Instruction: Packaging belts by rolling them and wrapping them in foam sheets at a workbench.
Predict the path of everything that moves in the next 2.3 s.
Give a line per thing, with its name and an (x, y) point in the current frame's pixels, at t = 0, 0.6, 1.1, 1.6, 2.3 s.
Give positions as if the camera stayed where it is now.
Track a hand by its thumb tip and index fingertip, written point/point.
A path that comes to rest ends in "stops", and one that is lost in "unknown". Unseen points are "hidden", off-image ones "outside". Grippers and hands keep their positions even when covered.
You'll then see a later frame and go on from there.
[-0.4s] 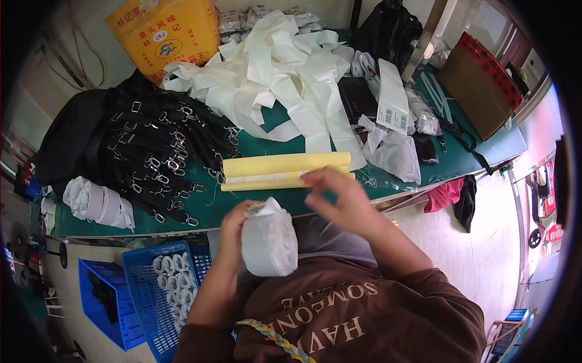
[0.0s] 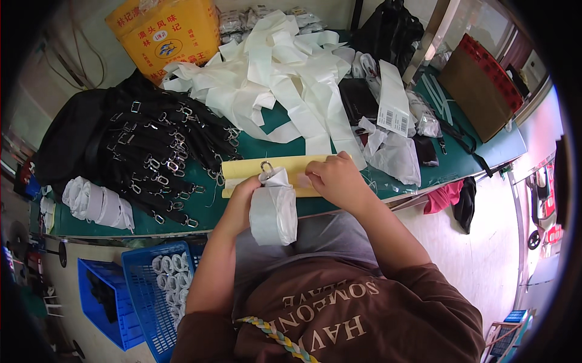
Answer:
rolled belt wrapped in white foam: (273, 211) (272, 218) (278, 220) (273, 228) (263, 234)
small white adhesive strip: (305, 181) (302, 176) (312, 151) (362, 135) (282, 177)
left hand: (263, 176)/(280, 179) (259, 184)/(276, 187) (273, 204)/(277, 190) (254, 193)/(273, 191) (247, 213)/(250, 194)
right hand: (314, 178)/(310, 171) (303, 169)/(307, 163) (323, 146)/(323, 133) (363, 145)/(371, 119) (276, 217)/(280, 196)

